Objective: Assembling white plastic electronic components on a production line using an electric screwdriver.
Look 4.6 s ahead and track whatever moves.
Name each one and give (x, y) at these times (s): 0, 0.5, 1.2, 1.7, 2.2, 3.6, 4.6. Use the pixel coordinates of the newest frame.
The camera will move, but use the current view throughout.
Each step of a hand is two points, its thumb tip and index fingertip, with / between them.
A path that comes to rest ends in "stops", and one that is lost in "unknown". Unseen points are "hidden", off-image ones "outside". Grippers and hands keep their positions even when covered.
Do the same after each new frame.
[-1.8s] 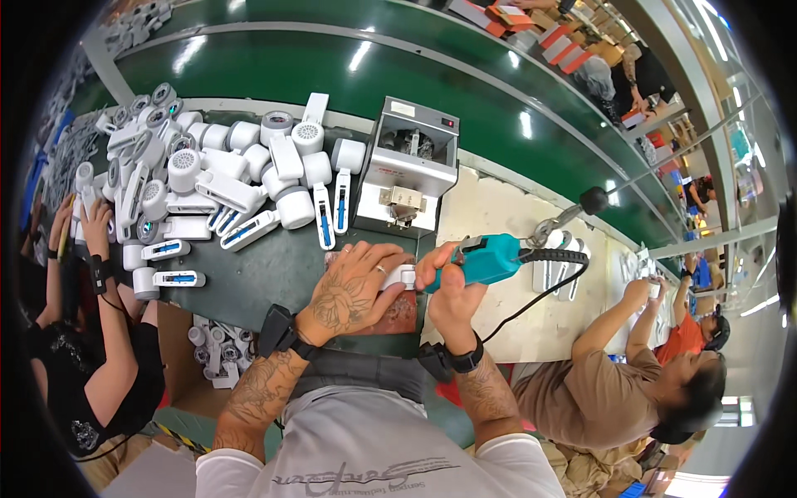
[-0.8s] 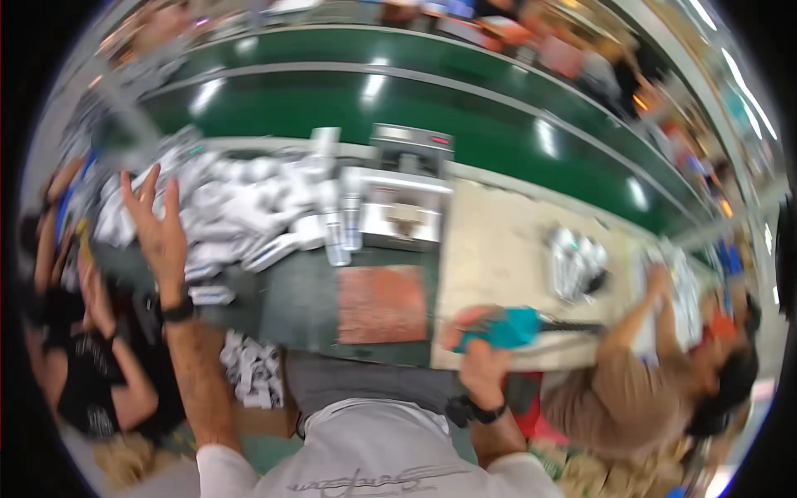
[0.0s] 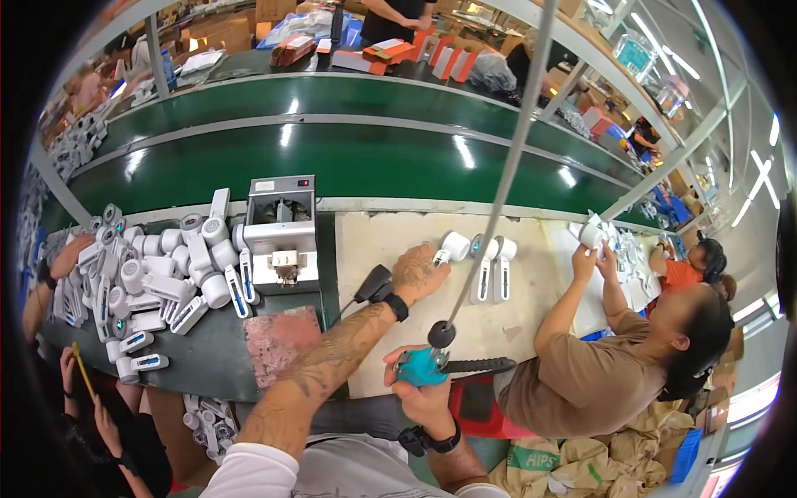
teal electric screwdriver: (420, 367) (405, 337) (342, 304) (341, 305) (341, 281) (330, 264) (304, 231)
white handheld fan: (445, 255) (332, 325) (322, 339) (319, 342) (319, 330) (313, 323) (311, 322)
left hand: (450, 266)/(434, 262) (328, 335)/(321, 320) (318, 346)/(311, 323) (318, 348)/(307, 334) (317, 339)/(309, 322) (313, 335)/(308, 310) (308, 329)/(308, 309)
right hand: (396, 388)/(394, 355) (387, 357)/(375, 326) (328, 319)/(321, 288) (323, 324)/(319, 289) (327, 294)/(321, 262) (306, 270)/(313, 262) (280, 235)/(287, 227)

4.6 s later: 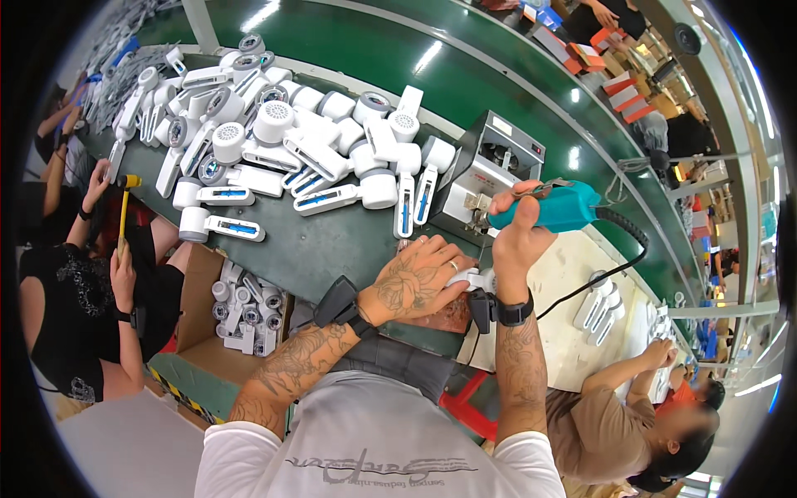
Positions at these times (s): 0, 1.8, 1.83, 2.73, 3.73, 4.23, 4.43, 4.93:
teal electric screwdriver: (548, 208) (566, 322) (573, 336) (528, 348) (548, 345) (572, 231) (551, 201) (561, 251)
white handheld fan: (467, 279) (473, 308) (478, 312) hidden hidden hidden hidden hidden
white handheld fan: hidden hidden hidden (528, 262) (476, 289) (471, 290) (470, 278) (467, 280)
left hand: (463, 285)/(467, 264) (448, 303)/(458, 287) (447, 309)/(456, 294) (502, 268)/(500, 252) (471, 297)/(485, 275) (468, 295)/(471, 272) (465, 290)/(470, 264) (464, 294)/(469, 263)
right hand: (530, 198)/(519, 187) (538, 304)/(526, 289) (559, 327)/(540, 303) (493, 351)/(503, 327) (534, 354)/(518, 318) (562, 233)/(541, 204) (536, 196)/(521, 184) (547, 250)/(525, 228)

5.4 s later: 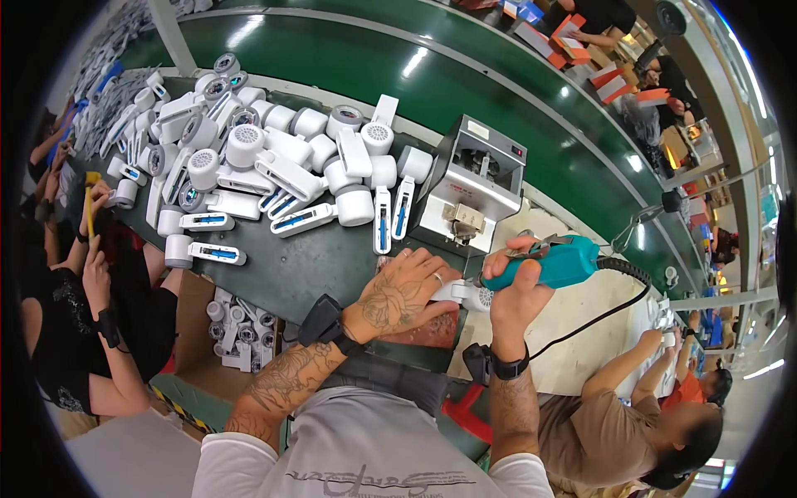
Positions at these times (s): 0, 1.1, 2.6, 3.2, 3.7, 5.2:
teal electric screwdriver: (548, 265) (527, 220) (521, 295) (509, 362) (544, 363) (523, 354)
white handheld fan: (456, 293) (454, 293) (450, 301) (422, 291) (179, 202) hidden
left hand: (452, 307)/(455, 275) (451, 303)/(454, 279) (445, 310)/(455, 286) (405, 311)/(402, 294) (187, 218)/(185, 211) (146, 103)/(133, 92)
right hand: (531, 265)/(512, 244) (506, 214)/(494, 203) (499, 291)/(492, 286) (485, 363)/(483, 344) (533, 373)/(524, 334) (482, 347)/(503, 320)

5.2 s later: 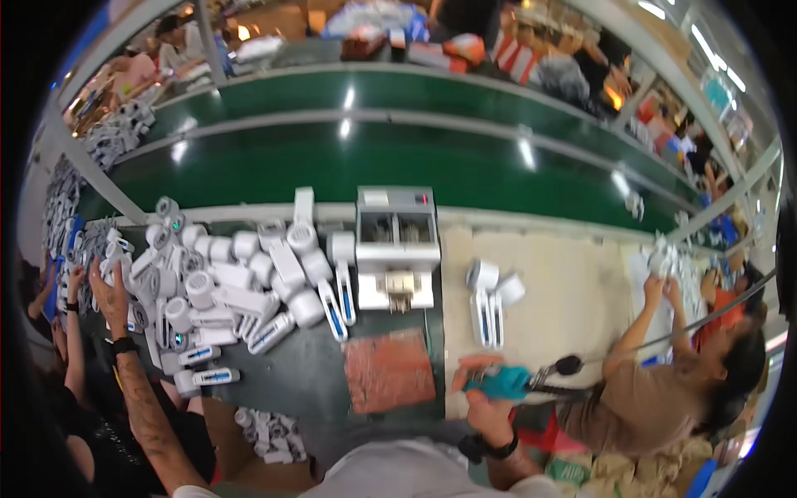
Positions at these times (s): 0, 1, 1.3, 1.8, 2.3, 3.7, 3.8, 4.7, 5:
teal electric screwdriver: (498, 382) (536, 401) (523, 386) (446, 265) (447, 289) (458, 313) (456, 308) (469, 312) (476, 338)
white handheld fan: (482, 296) (497, 308) (439, 342) (419, 352) (413, 346) (417, 355) (416, 352) stops
left hand: (109, 269)/(95, 261) (487, 324)/(477, 311) (426, 358)/(422, 340) (414, 364)/(413, 337) (414, 360)/(409, 332) (417, 362)/(409, 334) (416, 361)/(410, 334) (406, 356)/(407, 333) (405, 357)/(408, 335)
right hand: (455, 390)/(465, 359) (504, 420)/(503, 380) (506, 402)/(487, 364) (421, 279)/(410, 253) (421, 301)/(415, 280) (437, 323)/(431, 311) (436, 318)/(430, 306) (450, 324)/(434, 297) (460, 353)/(446, 319)

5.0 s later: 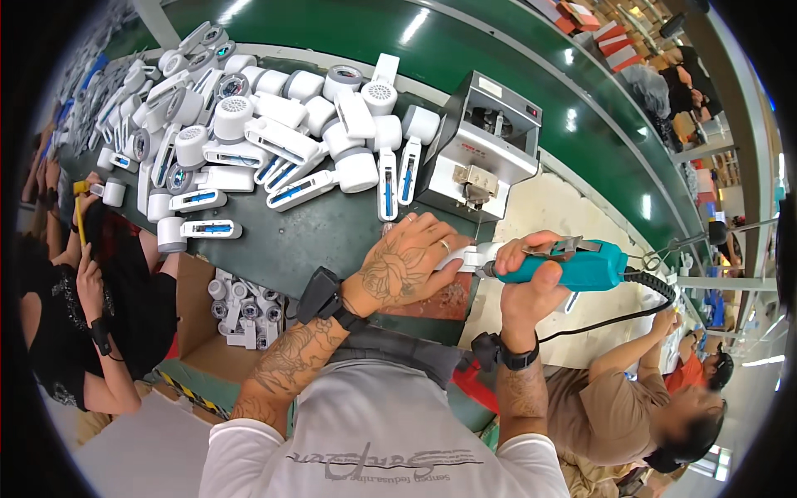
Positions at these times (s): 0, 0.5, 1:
teal electric screwdriver: (567, 266) (560, 268) (584, 335)
white handheld fan: (467, 258) (472, 261) (438, 260)
left hand: (454, 264)/(464, 242) (458, 264)/(470, 237) (408, 281)/(412, 258)
right hand: (556, 274)/(532, 237) (541, 268)/(524, 254) (599, 355)/(571, 305)

